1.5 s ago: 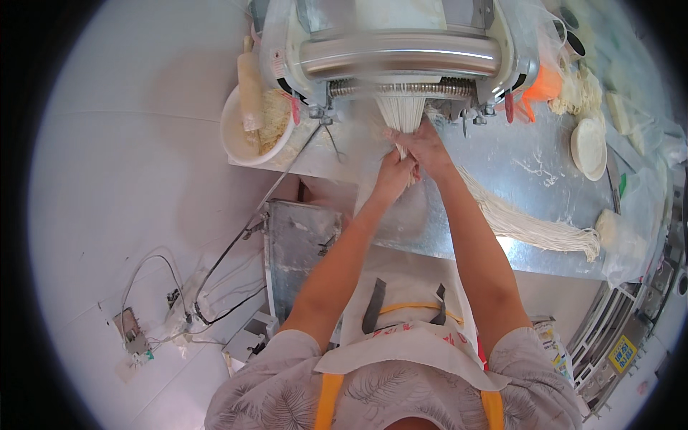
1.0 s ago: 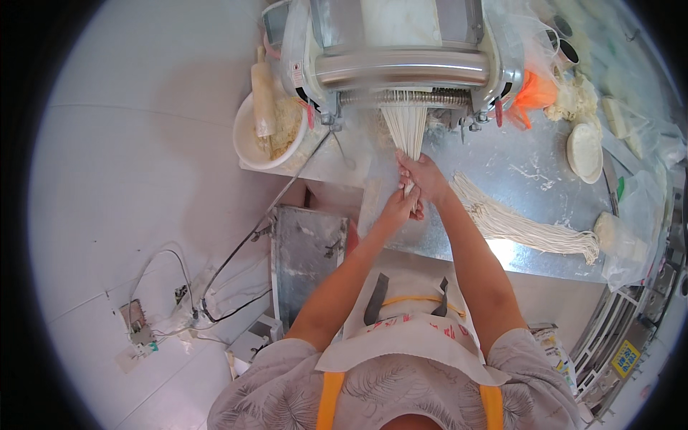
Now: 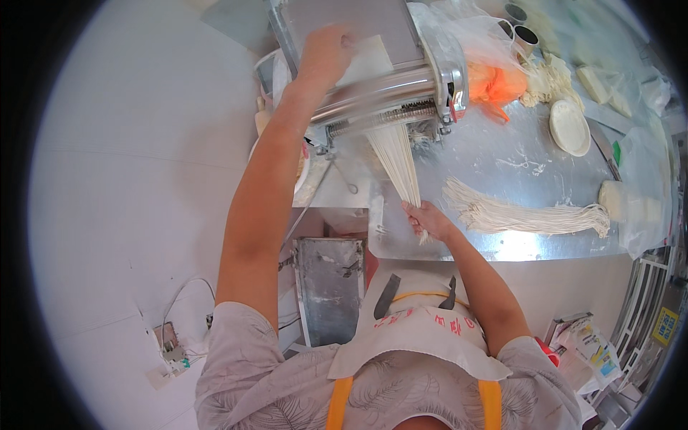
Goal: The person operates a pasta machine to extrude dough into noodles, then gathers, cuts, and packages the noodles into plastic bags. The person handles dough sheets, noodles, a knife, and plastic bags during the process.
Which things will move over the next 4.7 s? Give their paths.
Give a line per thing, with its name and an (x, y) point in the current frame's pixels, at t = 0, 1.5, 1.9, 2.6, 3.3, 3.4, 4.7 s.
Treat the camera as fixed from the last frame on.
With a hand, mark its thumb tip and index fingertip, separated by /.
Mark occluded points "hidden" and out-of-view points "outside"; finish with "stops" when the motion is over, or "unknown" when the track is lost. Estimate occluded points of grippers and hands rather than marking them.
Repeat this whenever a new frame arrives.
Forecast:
bundle of long noodles: (399, 167) (406, 203) (414, 219) (417, 234) (417, 244) (416, 246) (482, 244)
left hand: (354, 50)/(352, 38) (370, 156)/(364, 155) (400, 146)/(413, 146) (392, 133)/(403, 132) (402, 167)/(410, 174) (405, 173)/(412, 181) (414, 200)/(420, 207)
right hand: (404, 204)/(412, 216) (413, 268)/(426, 277) (416, 289)/(430, 296) (428, 327)/(446, 331) (440, 350)/(445, 349) (444, 348)/(448, 345) (552, 291)/(560, 297)

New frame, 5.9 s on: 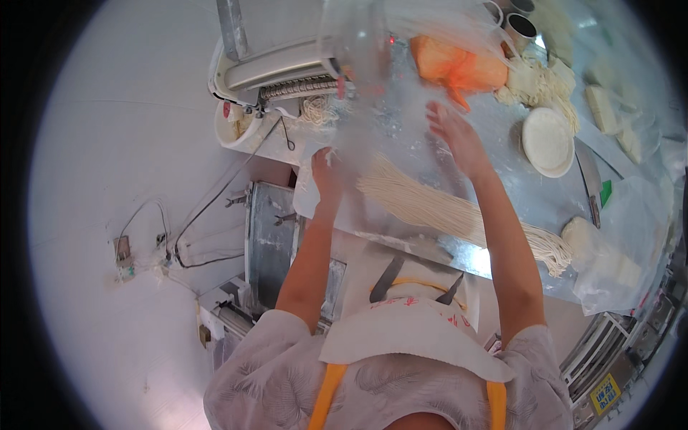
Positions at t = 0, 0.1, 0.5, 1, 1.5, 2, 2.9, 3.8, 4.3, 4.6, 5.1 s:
clump of noodle scraps: (317, 111) (317, 111) (317, 111) (325, 113) (321, 140) (326, 142) (341, 133) (332, 162) (460, 141) (446, 136) (446, 136)
left hand: (335, 158)/(325, 146) (336, 135)/(324, 119) (334, 116)/(322, 101) (354, 116)/(355, 98) (345, 133)/(338, 116) (343, 144)/(334, 136) (352, 123)/(346, 111) (339, 141)/(350, 146) (450, 134)/(444, 125) (477, 229)/(486, 206) (515, 260)/(535, 228)
right hand: (443, 110)/(431, 107) (426, 60)/(419, 59) (409, 47)/(406, 49) (415, 63)/(423, 57) (446, 176)/(437, 169) (427, 183)/(420, 181) (409, 188)/(400, 191) (431, 211)/(420, 212) (477, 246)/(466, 244) (542, 264)/(550, 258) (583, 240)/(585, 230)

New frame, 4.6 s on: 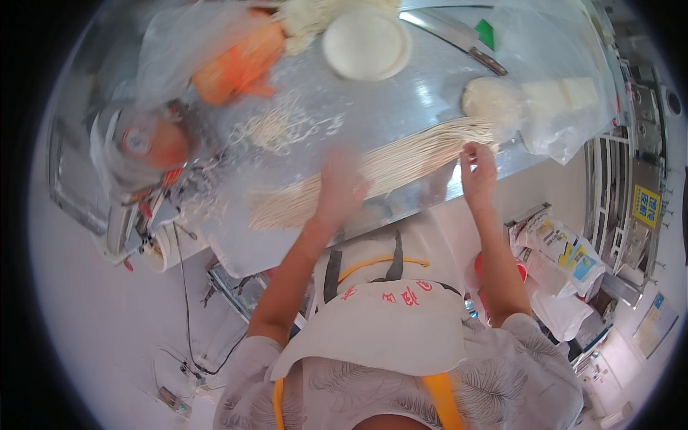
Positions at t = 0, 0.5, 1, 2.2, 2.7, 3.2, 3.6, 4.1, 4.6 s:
small plastic bag filled with noodles: (491, 101) (476, 94) (376, 73) (277, 89) stops
cleaver with wooden handle: (457, 35) (457, 35) (457, 35) (457, 35) (446, 31) (501, 109) (408, 169) (395, 170) (388, 166)
left hand: (365, 181)/(354, 155) (435, 173)/(428, 129) (440, 178)/(426, 137) (395, 184)/(379, 150) (381, 192)/(359, 159) (376, 192)/(357, 160) (375, 190)/(361, 159) stops
right hand: (464, 157)/(469, 145) (492, 100)/(486, 88) (380, 16)/(364, 20) (458, 151)/(450, 125) (473, 58)/(472, 42) (505, 149)/(511, 152) (419, 204)/(433, 203) (409, 205)/(419, 203) (404, 204)/(410, 196)

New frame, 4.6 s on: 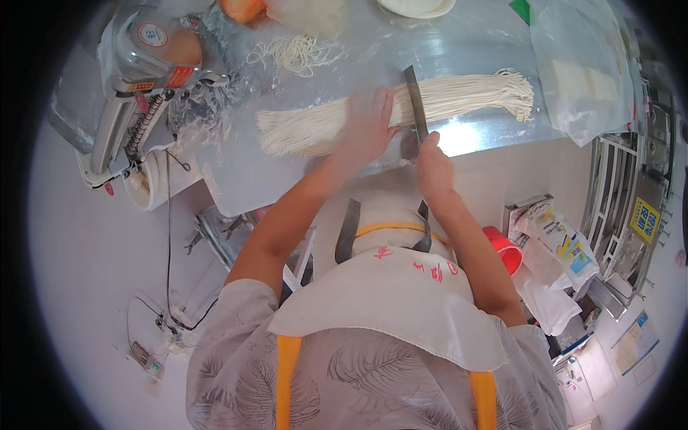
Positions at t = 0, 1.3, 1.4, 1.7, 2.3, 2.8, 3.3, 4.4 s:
bundle of long noodles: (398, 106) (335, 130) (333, 129) (325, 124) (308, 104) (459, 96) (452, 97) (471, 94)
cleaver with wooden handle: (416, 105) (486, 2) (486, 2) (492, 13) stops
left hand: (398, 129)/(390, 94) (380, 130)/(382, 112) (381, 129)/(382, 111) (386, 116)/(380, 106) (321, 112)/(325, 97) (437, 94)/(426, 81) (414, 91)/(392, 85) (405, 95)/(405, 77)
right hand: (425, 150)/(431, 143) (500, 37)/(503, 24) (501, 37)/(503, 24) (518, 55)/(524, 43) (383, 139)/(379, 98) (503, 116)/(496, 90) (500, 94)/(489, 78) (506, 131)/(506, 126)

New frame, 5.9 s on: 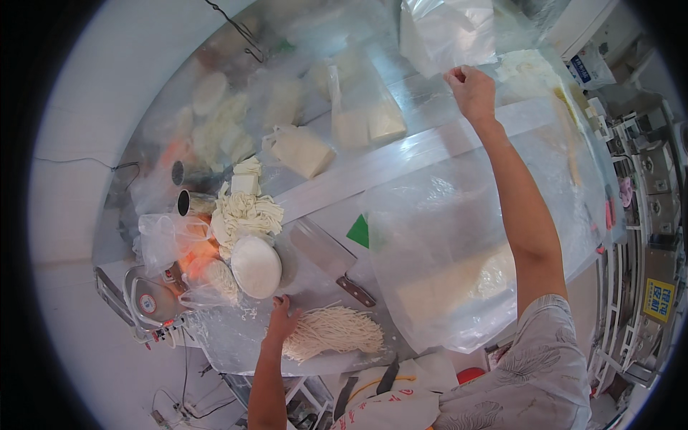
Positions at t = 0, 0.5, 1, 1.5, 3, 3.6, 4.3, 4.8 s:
empty clear plastic bag: (449, 38) (450, 38) (458, 69) (343, 369) outside outside (280, 429) (256, 424)
left hand: (300, 312)/(285, 295) (299, 310)/(285, 294) (304, 311)/(289, 296) (340, 335)/(350, 330) (334, 426)/(338, 416) outside/(334, 422) (258, 414)/(270, 408) (239, 406)/(246, 404)
right hand: (448, 76)/(453, 78) (462, 77)/(471, 80) (455, 143)/(460, 144) (348, 379)/(348, 372) (355, 425)/(351, 419) (351, 425)/(351, 418) (289, 418)/(291, 414) (259, 416)/(266, 412)

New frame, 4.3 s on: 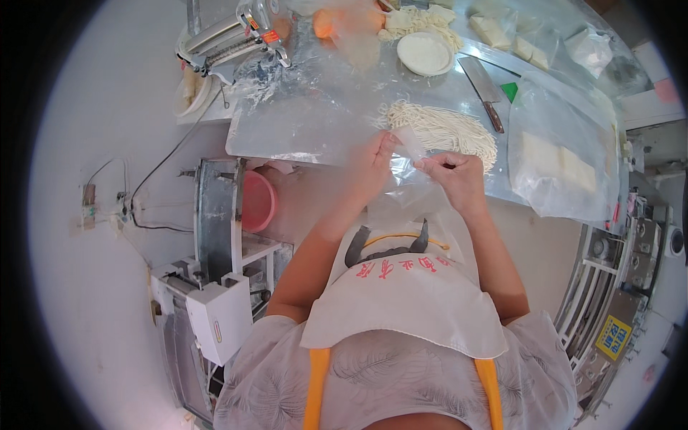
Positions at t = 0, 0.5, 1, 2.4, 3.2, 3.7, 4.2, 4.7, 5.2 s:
empty clear plastic bag: (406, 174) (362, 161) (372, 165) (396, 151) (370, 161) (391, 156) (390, 160) (386, 165) (392, 176)
left hand: (393, 136)/(396, 147) (346, 125)/(355, 131) (360, 182)/(363, 178) (365, 143)/(368, 149) (371, 135)/(374, 151) (384, 131)/(389, 146) (369, 135)/(387, 143) (381, 156)/(382, 156) (392, 167)/(390, 166)
right hand: (424, 165)/(425, 165) (377, 148)/(383, 152) (386, 142)/(398, 142) (429, 141)/(424, 141) (389, 149)/(392, 146) (398, 144)/(398, 144) (397, 143)/(397, 141) (390, 148)/(390, 140) (395, 153)/(395, 151)

